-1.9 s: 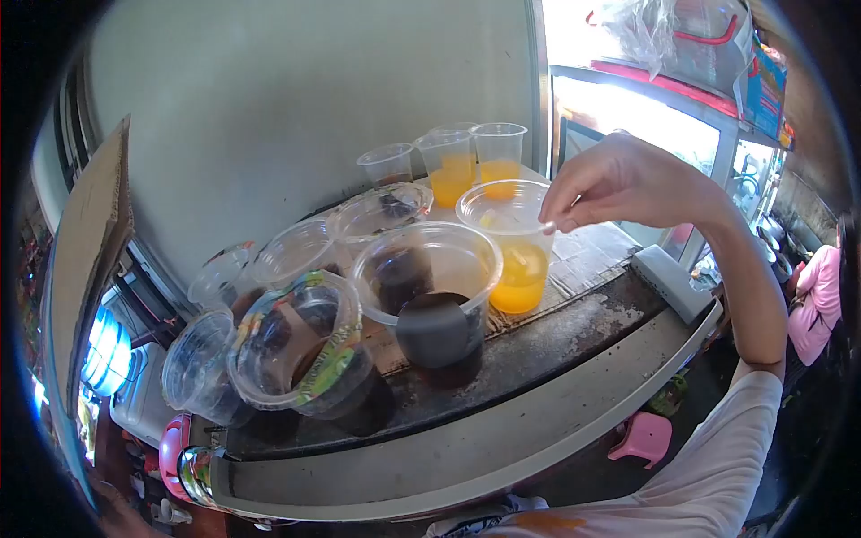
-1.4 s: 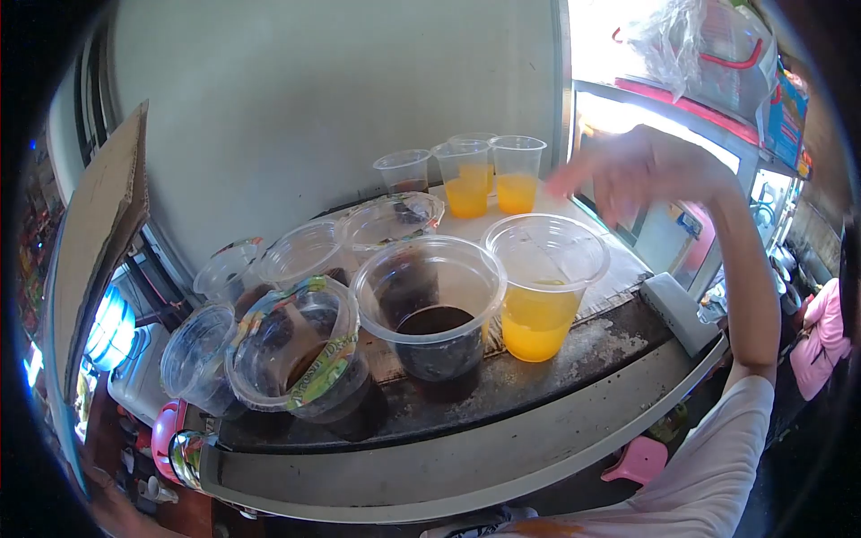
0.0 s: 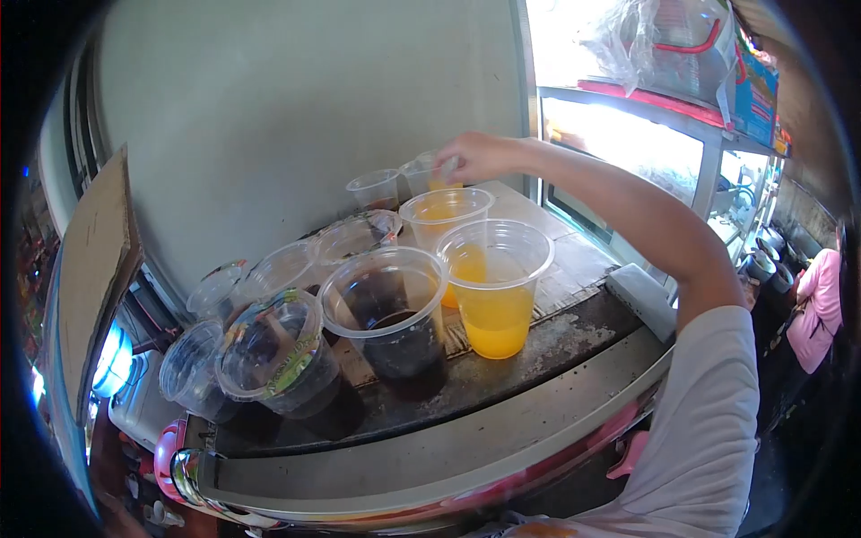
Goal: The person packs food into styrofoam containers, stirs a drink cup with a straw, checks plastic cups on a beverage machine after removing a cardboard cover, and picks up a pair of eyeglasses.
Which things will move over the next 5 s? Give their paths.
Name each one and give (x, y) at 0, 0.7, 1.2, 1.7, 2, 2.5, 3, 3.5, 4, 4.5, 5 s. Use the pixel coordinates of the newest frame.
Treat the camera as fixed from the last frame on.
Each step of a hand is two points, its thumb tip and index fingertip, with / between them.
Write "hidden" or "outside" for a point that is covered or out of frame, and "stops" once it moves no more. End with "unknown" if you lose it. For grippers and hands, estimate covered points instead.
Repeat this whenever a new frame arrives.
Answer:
clear plastic cup of orange drink: (430, 176) (564, 242) (579, 264) stops
clear plastic cup of orange drink: (444, 170) (444, 170) (444, 170) (441, 173) (474, 180) (522, 215) (526, 220) stops
clear plastic cup of dark drink: (375, 192) (375, 192) (375, 192) (375, 192) (375, 192) (375, 192) (375, 192) (372, 195) (375, 217) stops
blue and brown cardboard cover: (86, 289) (85, 261) (87, 258) (79, 269) (86, 269) (89, 251) (88, 261) (89, 274) (109, 249) (227, 165) (312, 143)
right hand: (448, 176)/(436, 170) (599, 225)/(598, 222) (588, 147)/(554, 129) (454, 169)/(443, 164) (499, 170)/(493, 174) (573, 201)/(558, 201) (476, 122)/(461, 130) (408, 190)/(393, 200) (436, 189)/(431, 207) (346, 57)/(347, 95) (650, 109)/(629, 60)

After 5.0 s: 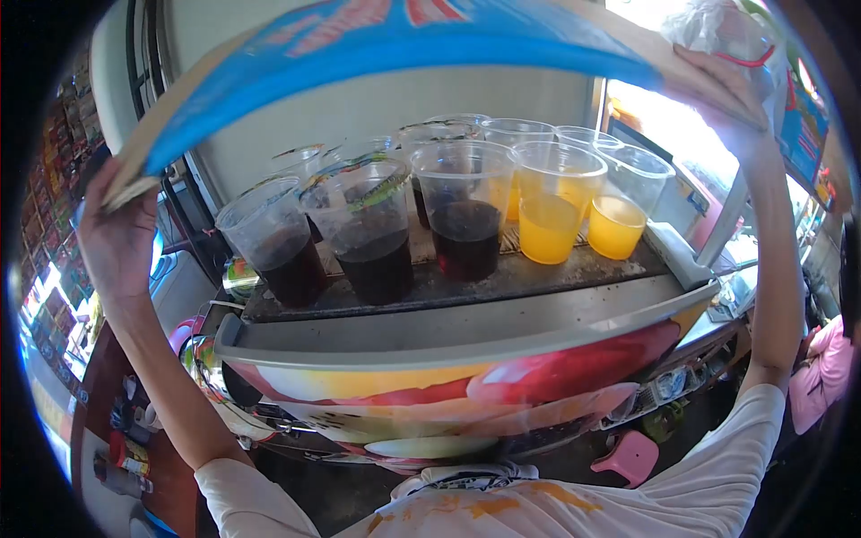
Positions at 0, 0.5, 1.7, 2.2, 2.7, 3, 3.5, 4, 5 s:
blue and brown cardboard cover: (424, 47) (450, 133) (446, 102) stops
thin-framed eyeglasses: hidden hidden hidden hidden hidden hidden hidden (584, 306) (658, 402)
left hand: (95, 187)/(118, 161) (161, 205)/(174, 198) (145, 494)/(133, 462) outside outside outside (620, 337)/(615, 336) (596, 321)/(589, 317) (649, 407)/(646, 406)
right hand: (695, 88)/(682, 47) (687, 141)/(672, 128) (635, 497)/(615, 500) (583, 532)/(557, 520) outside outside (657, 499)/(651, 499) (654, 463)/(649, 462) (677, 377)/(669, 374)

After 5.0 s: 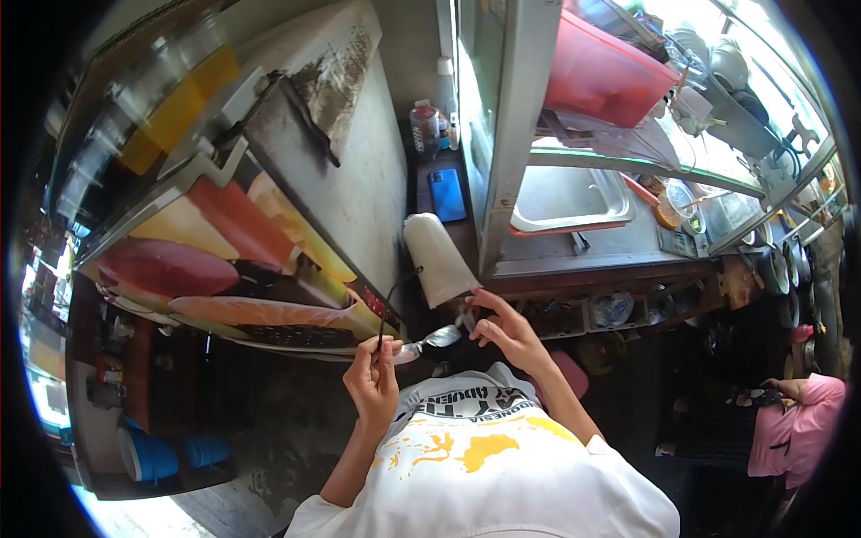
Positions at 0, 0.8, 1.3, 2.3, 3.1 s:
thin-framed eyeglasses: (420, 344) (429, 404) (456, 402) (539, 452) hidden
left hand: (387, 347)/(390, 343) (295, 419)/(314, 387) (315, 454)/(323, 400) (283, 450)/(264, 446) (221, 411)/(172, 397)
right hand: (486, 318)/(474, 307) (538, 428)/(549, 412) (615, 486)/(625, 477) (718, 467)/(709, 470) (689, 424)/(704, 434)

